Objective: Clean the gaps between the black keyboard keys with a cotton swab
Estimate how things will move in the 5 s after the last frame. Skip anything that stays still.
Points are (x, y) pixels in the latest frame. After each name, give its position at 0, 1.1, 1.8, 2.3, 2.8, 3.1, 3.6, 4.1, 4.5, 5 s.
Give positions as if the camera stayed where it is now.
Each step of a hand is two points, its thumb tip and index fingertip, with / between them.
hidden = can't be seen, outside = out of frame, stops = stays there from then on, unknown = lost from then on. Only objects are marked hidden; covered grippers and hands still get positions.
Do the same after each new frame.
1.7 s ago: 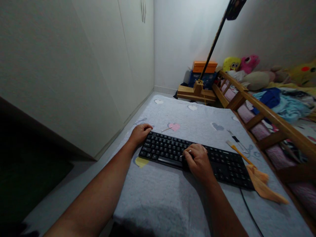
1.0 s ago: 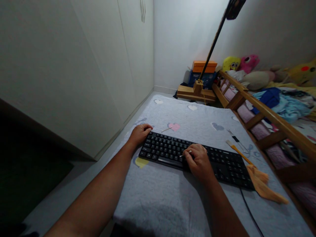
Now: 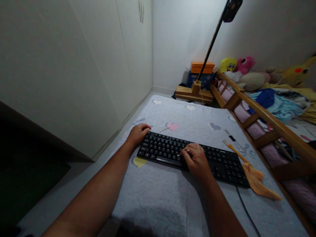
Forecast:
right hand: (183, 151)/(181, 156) (184, 151)/(182, 156) (187, 148)/(185, 153) (186, 149)/(184, 153) (188, 149)/(185, 153) (188, 151)/(185, 154) (190, 153)/(187, 157) (190, 152)/(187, 155) (189, 153)/(186, 158) (185, 154)/(182, 157)

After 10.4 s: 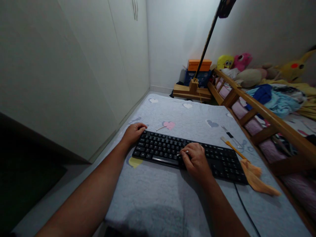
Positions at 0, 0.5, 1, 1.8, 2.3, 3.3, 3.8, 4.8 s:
cotton swab: (183, 153) (185, 153) (185, 151) (190, 150) (185, 151) (190, 153) (190, 151) (186, 153)
right hand: (183, 152)/(180, 156) (185, 151)/(183, 155) (186, 149)/(182, 153) (190, 148)/(188, 153) (186, 149)/(183, 152) (190, 150)/(188, 156) (190, 149)/(188, 154) (185, 151)/(183, 156)

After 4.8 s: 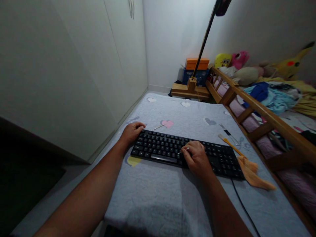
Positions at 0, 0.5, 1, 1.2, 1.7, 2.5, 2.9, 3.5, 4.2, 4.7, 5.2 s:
cotton swab: (184, 151) (188, 151) (188, 148) (188, 148) (191, 148) (192, 148) (193, 150) (193, 149) (192, 152) (190, 153) (193, 152)
right hand: (184, 149)/(181, 154) (188, 148)/(186, 154) (189, 147)/(186, 151) (188, 147)/(186, 151) (191, 146)/(189, 151) (193, 147)/(190, 151) (193, 149)/(191, 153) (193, 148)/(191, 152) (193, 150)/(191, 156) (190, 150)/(187, 155) (193, 150)/(191, 156)

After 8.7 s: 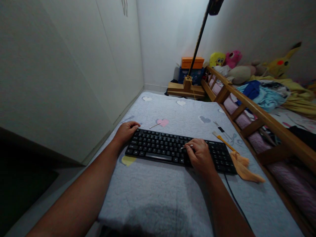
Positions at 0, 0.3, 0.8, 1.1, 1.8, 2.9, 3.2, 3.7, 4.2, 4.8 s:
cotton swab: (187, 147) (187, 148) (188, 148) (187, 147) (190, 146) (191, 148) (192, 149) (193, 149) (193, 150) (191, 151)
right hand: (187, 145)/(184, 149) (187, 146)/(185, 151) (187, 146)/(185, 151) (187, 145)/(185, 150) (190, 145)/(188, 150) (191, 147)/(188, 150) (192, 148)/(189, 151) (193, 148)/(190, 152) (193, 148)/(190, 153) (191, 149)/(188, 154)

